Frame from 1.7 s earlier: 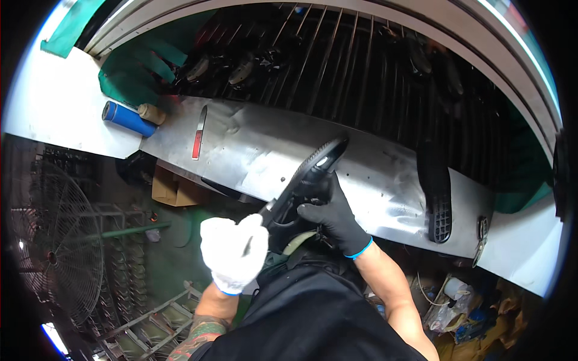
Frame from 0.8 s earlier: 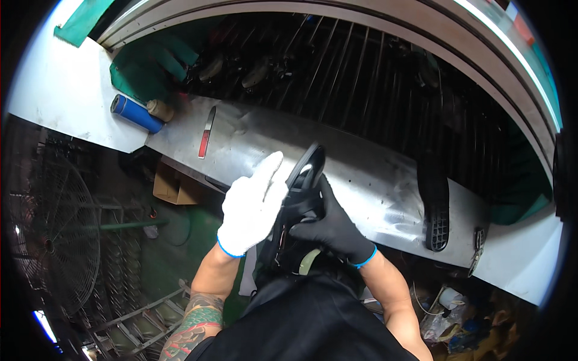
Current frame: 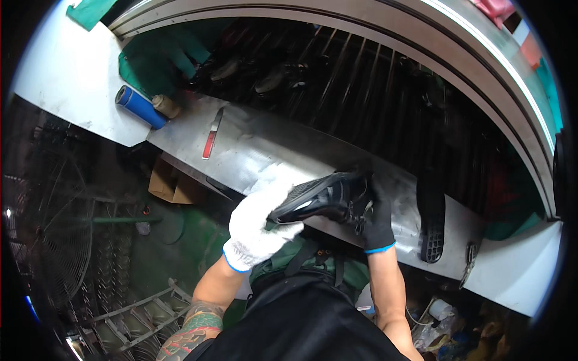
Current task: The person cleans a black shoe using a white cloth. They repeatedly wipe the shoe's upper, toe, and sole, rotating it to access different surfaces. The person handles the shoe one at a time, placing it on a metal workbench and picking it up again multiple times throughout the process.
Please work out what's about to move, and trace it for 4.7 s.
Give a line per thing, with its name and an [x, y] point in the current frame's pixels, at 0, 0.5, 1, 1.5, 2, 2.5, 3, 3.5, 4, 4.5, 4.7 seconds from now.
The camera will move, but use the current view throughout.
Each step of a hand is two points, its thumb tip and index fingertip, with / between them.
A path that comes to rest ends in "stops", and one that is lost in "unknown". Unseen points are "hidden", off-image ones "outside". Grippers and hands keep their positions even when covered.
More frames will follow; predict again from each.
black patent leather shoe: [325, 199] [339, 179] [343, 182] [341, 177] [330, 199] [300, 228] [297, 198] [314, 213] [293, 226] [309, 218] [315, 220]
left hand: [294, 222]/[283, 184] [312, 209]/[300, 139] [260, 136]/[286, 115] [329, 147]/[328, 108] [325, 209]/[333, 144] [277, 245]/[284, 220] [271, 221]/[271, 182] [291, 233]/[288, 213] [271, 217]/[291, 178] [290, 225]/[294, 170] [299, 219]/[309, 169]
right hand: [372, 176]/[353, 169] [327, 206]/[349, 143] [345, 194]/[356, 134] [335, 183]/[353, 128] [321, 221]/[335, 158] [306, 247]/[303, 214] [304, 219]/[296, 176] [308, 259]/[304, 235] [321, 259]/[322, 215] [327, 259]/[334, 209] [332, 262]/[335, 207]

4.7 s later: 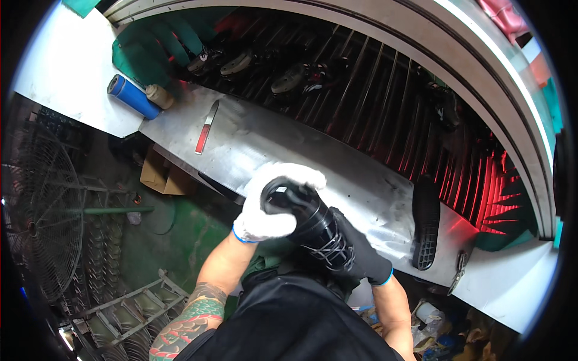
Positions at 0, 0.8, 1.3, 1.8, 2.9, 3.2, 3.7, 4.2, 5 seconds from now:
black patent leather shoe: [309, 224] [317, 216] [433, 110] [455, 120] stops
black patent leather shoe: [303, 78] [303, 78] [303, 78] [303, 78] [304, 73] [267, 152] [290, 209] [219, 207] [292, 187]
black rubber sole: [425, 223] [425, 223] [425, 223] [425, 223] [425, 223] [423, 215] [384, 214] [306, 156] [312, 152]
black rubber sole: hidden hidden hidden hidden [344, 167] [358, 169] stops
left hand: [294, 226]/[307, 175] [281, 190]/[279, 191] [290, 193]/[290, 193] [297, 198]/[289, 203] [308, 91]/[314, 80] [249, 203]/[279, 177] [264, 219]/[293, 229] [240, 245]/[232, 203] [281, 235]/[270, 200]
right hand: [324, 266]/[330, 211] [332, 258]/[323, 227] [409, 109]/[419, 95] [334, 52]/[336, 40] [358, 190]/[361, 175] [414, 173]/[423, 157] [399, 177]/[394, 166] [338, 125]/[333, 115] [315, 213]/[310, 141]

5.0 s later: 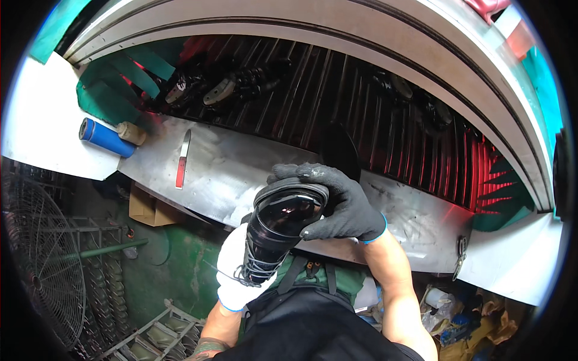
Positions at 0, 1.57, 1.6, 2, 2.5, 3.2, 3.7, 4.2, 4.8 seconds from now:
black patent leather shoe: [275, 230] [248, 227] [250, 228] [267, 222] [277, 236] [294, 230] [290, 259] [291, 246] [304, 215]
black rubber sole: [291, 187] [274, 222] [275, 223] [296, 222] [319, 241] [281, 237] [274, 259] [279, 246] [278, 220]
left hand: [275, 261]/[258, 231] [254, 277]/[243, 233] [255, 277]/[246, 233] [273, 273]/[260, 231] [279, 291]/[258, 235] [265, 282]/[271, 272] [278, 276]/[275, 224] [288, 250]/[268, 208] [261, 244]/[246, 218]
right hand: [305, 244]/[288, 171] [279, 236]/[269, 187] [282, 234]/[270, 187] [299, 241]/[291, 200] [298, 228]/[293, 198] [294, 239]/[290, 209] [302, 265]/[277, 236] [287, 259]/[280, 216] [358, 174]/[345, 163]

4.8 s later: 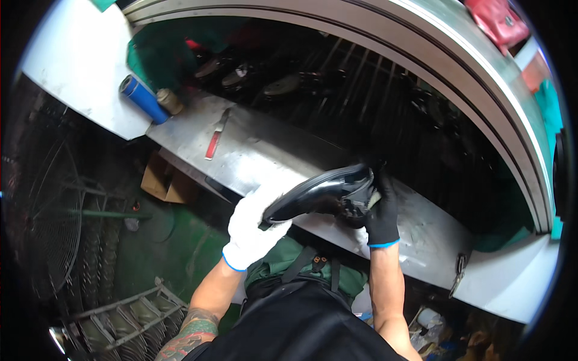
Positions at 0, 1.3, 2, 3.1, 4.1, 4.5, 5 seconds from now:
black patent leather shoe: [327, 196] [352, 185] [347, 182] [310, 200] [295, 233] [301, 224] [287, 228]
black rubber sole: [312, 183] [308, 176] [325, 178] [290, 188] [274, 234] [279, 225] [284, 194]
left hand: [281, 219]/[274, 188] [278, 147]/[298, 113] [323, 157]/[323, 117] [272, 232]/[281, 189] [280, 166]/[280, 156] [256, 162]/[257, 143] [254, 202]/[279, 185]
right hand: [378, 170]/[367, 161] [333, 207]/[372, 142] [331, 205]/[368, 141] [310, 228]/[303, 186] [296, 270]/[302, 279] [302, 272]/[302, 259] [309, 265]/[318, 219]

